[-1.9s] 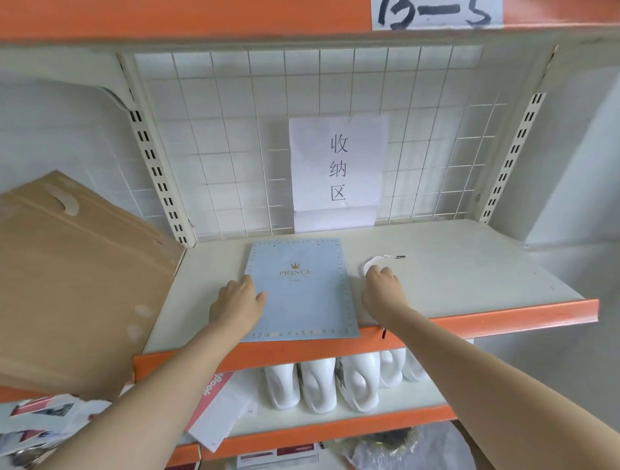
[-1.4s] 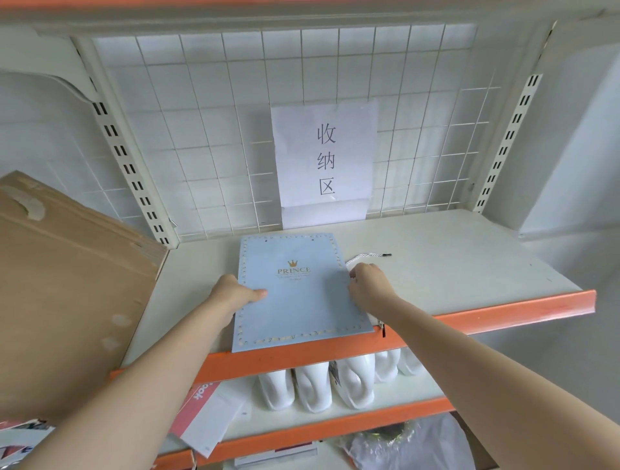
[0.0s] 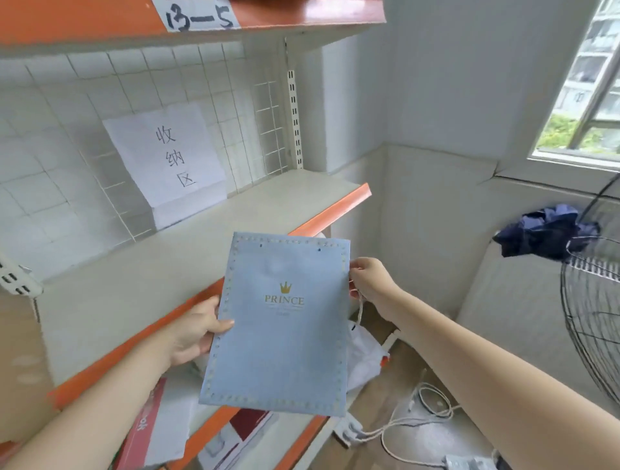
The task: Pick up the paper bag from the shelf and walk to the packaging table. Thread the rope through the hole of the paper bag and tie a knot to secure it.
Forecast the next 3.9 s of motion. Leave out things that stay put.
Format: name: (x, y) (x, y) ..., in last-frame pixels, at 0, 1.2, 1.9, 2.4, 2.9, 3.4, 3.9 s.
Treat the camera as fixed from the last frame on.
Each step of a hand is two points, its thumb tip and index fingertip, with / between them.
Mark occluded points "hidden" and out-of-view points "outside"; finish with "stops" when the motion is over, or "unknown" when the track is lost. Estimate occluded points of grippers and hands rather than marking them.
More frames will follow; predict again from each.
light blue paper bag: (282, 323) outside hidden hidden hidden hidden hidden
left hand: (237, 328)/(250, 303) outside unknown

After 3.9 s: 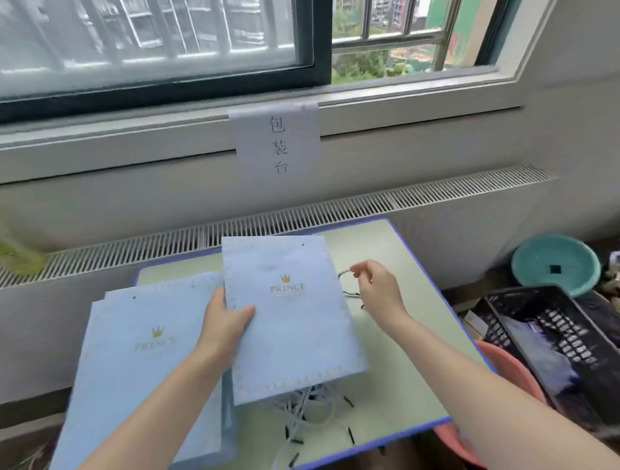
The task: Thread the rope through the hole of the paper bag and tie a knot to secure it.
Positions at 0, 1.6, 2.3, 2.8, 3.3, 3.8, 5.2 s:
light blue paper bag: (291, 312) (315, 363) (325, 350) (344, 353) (344, 352) (348, 358) (346, 358)
twisted rope with black tips: (344, 277) hidden (292, 281) (318, 305) (308, 284) (357, 302) (316, 288)
left hand: (253, 311)/(248, 291) (262, 333)/(255, 319) (282, 290)/(272, 279) (282, 288)/(282, 276) (277, 289)/(283, 281) (281, 282)/(292, 278) (292, 285)/(299, 278)
right hand: (366, 274)/(350, 272) (350, 268)/(348, 279) (318, 273)/(301, 277) (320, 290)/(297, 285) (320, 277)/(306, 277) (303, 276)/(307, 279) (302, 283)/(304, 276)

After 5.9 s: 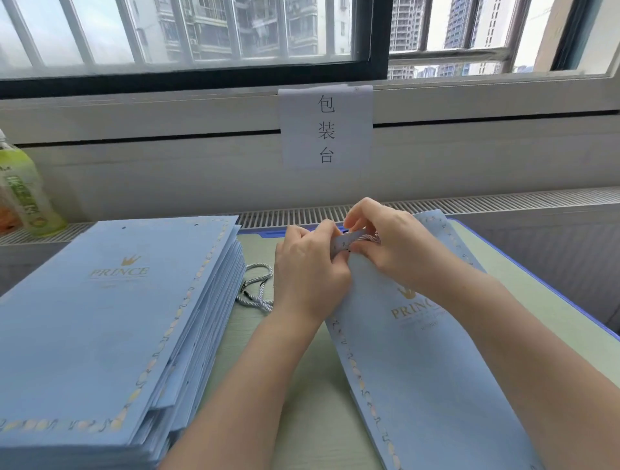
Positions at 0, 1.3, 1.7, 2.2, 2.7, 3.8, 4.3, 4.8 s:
light blue paper bag: (421, 344) (433, 338) (437, 341) (447, 339) (454, 329) (454, 329) (445, 341) (431, 340)
twisted rope with black tips: (366, 238) (474, 327) (365, 246) (395, 277) (432, 315) (432, 315) (358, 270) (353, 260)
stack of light blue paper bags: (111, 325) (111, 325) (111, 325) (111, 325) (116, 318) (166, 261) (157, 264) (157, 264)
left hand: (343, 247)/(339, 240) (347, 242)/(337, 247) (347, 246)/(341, 250) (333, 275)/(348, 262) (74, 417)/(60, 364) (165, 306)/(135, 251) (317, 270)/(321, 270) (318, 250)/(336, 267)
right hand: (351, 238)/(345, 227) (361, 235)/(351, 220) (349, 244)/(345, 233) (333, 261)/(327, 259) outside/(134, 361) (200, 312)/(218, 250) (341, 273)/(341, 272) (332, 268)/(329, 251)

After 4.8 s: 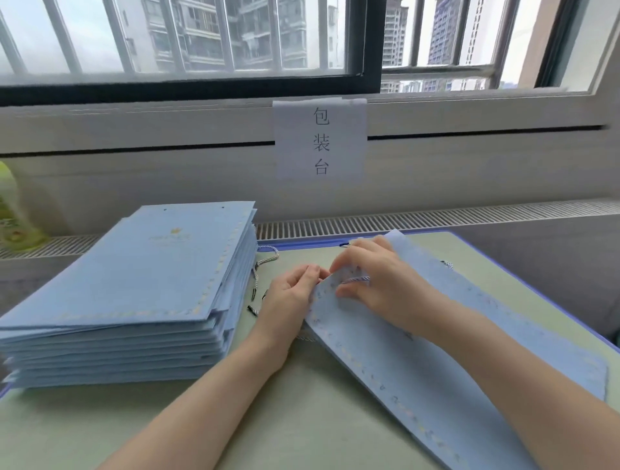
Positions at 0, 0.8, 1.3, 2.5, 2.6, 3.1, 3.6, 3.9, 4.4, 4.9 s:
light blue paper bag: (436, 359) (431, 361) (433, 350) (413, 369) stops
twisted rope with black tips: (358, 279) (359, 273) (383, 250) (369, 324) (368, 326) (360, 328) (356, 334) (358, 334) (365, 335) (370, 331)
left hand: (318, 266)/(338, 284) (311, 254)/(312, 303) (302, 267)/(297, 296) (332, 281)/(331, 284) (338, 277)/(337, 280) (320, 283)/(336, 276) (317, 285)/(331, 276) (323, 284)/(336, 275) (317, 275)/(331, 272) (325, 289)/(341, 278)
right hand: (333, 284)/(329, 266) (347, 267)/(348, 268) (429, 216)/(435, 228) (349, 274)/(341, 270) (346, 276)/(342, 273) (349, 260)/(343, 262) (348, 258)/(347, 262) (344, 264)/(337, 269) (343, 263)/(332, 258) (340, 266)/(340, 265)

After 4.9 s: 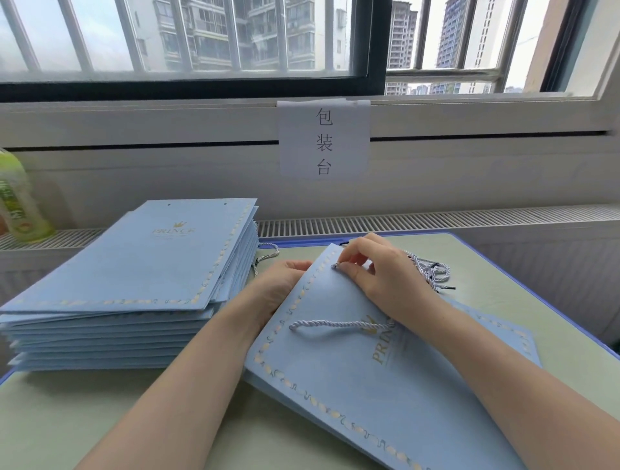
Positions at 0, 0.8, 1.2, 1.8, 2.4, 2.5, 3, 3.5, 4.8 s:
light blue paper bag: (407, 366) (412, 375) (433, 354) (353, 234) (347, 185) (350, 167) (333, 136) (323, 186) (386, 347)
twisted rope with black tips: (363, 326) (364, 336) (389, 268) (354, 208) hidden hidden hidden hidden hidden
twisted rope with black tips: hidden hidden hidden hidden hidden hidden hidden (397, 276) (359, 217)
left hand: (322, 286)/(338, 275) (327, 269)/(326, 281) (336, 278)/(329, 291) (262, 211)/(269, 222) (251, 196)/(259, 193) (280, 205)/(254, 192) (270, 201)/(270, 190) (264, 215)/(271, 206) (394, 279)/(377, 230)
right hand: (337, 263)/(338, 263) (346, 278)/(346, 284) (401, 221)/(396, 211) (355, 232)/(350, 225) (433, 176)/(424, 179) (466, 156)/(457, 161) (474, 167)/(469, 151) (385, 280)/(393, 277) (392, 195)/(358, 168)

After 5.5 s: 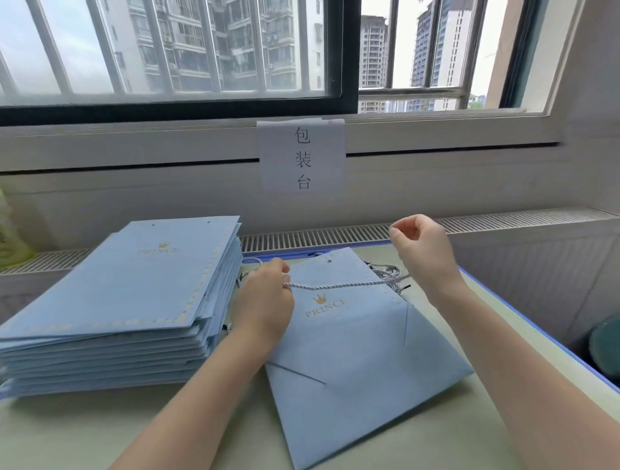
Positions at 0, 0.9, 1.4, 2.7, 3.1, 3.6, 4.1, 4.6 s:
light blue paper bag: (354, 354) (346, 355) (350, 358) (345, 340) (344, 339) (340, 331) (337, 332) (355, 328)
twisted rope with black tips: (354, 284) (343, 319) (342, 320) (340, 313) (338, 319) (336, 317) (337, 316) (359, 300)
left hand: (279, 270)/(286, 265) (318, 263)/(311, 261) (319, 260)/(308, 260) (318, 235)/(332, 236) (297, 230)/(325, 236) (312, 231)/(324, 231) (306, 219)/(314, 221) (301, 244)/(289, 250)
right hand: (392, 228)/(389, 230) (342, 287)/(348, 291) (340, 262)/(341, 266) (341, 230)/(343, 218) (325, 241)/(338, 243) (327, 230)/(342, 233) (323, 241)/(334, 240) (374, 216)/(370, 240)

